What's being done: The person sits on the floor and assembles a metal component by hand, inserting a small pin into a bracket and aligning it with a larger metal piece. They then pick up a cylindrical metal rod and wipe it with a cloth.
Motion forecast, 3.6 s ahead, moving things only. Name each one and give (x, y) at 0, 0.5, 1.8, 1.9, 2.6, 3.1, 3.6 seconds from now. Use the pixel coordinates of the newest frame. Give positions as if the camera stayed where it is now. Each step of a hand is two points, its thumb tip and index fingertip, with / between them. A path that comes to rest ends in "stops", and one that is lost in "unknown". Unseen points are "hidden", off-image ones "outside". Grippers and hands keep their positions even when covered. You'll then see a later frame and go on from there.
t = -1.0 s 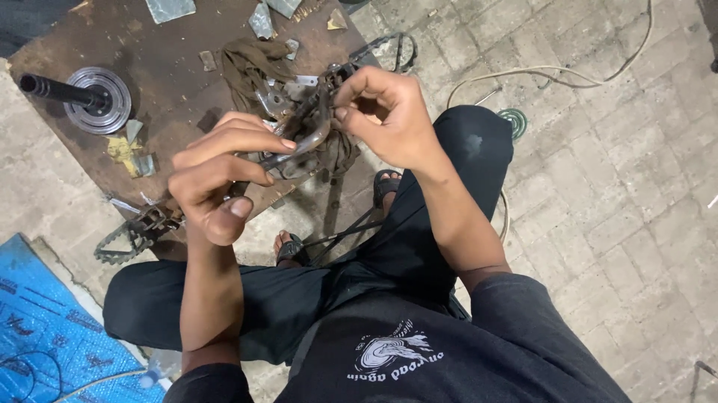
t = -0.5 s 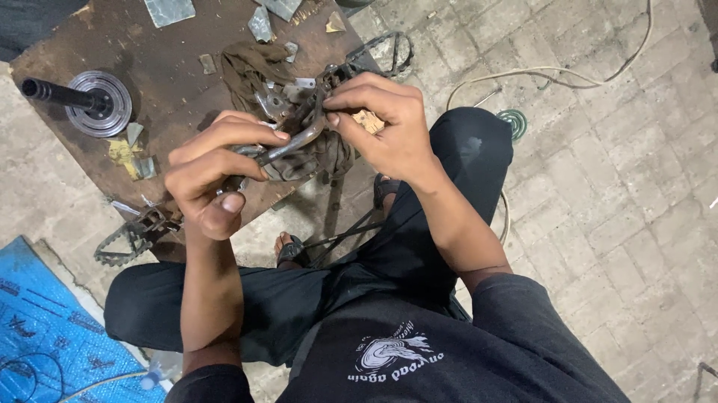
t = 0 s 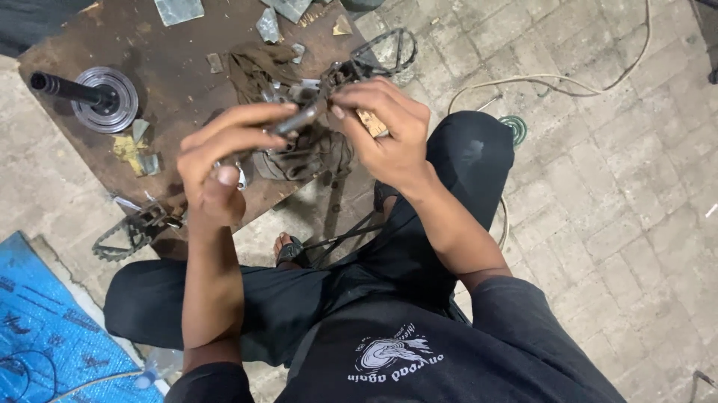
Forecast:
bent metal rod: (287, 124) (280, 109) (285, 100) (287, 102) (288, 110) (291, 113) (291, 116)
left hand: (227, 164)/(284, 146) (221, 144)/(276, 122) (226, 140)/(279, 115) (229, 142)/(282, 116) (238, 149)/(289, 127) (239, 152)/(291, 132) (239, 155)/(291, 137)
right hand: (334, 113)/(338, 103) (327, 104)/(332, 99) (331, 89)/(333, 77) (335, 89)/(339, 84) (332, 93)/(328, 76) (330, 102)/(331, 85) (325, 110)/(333, 87)

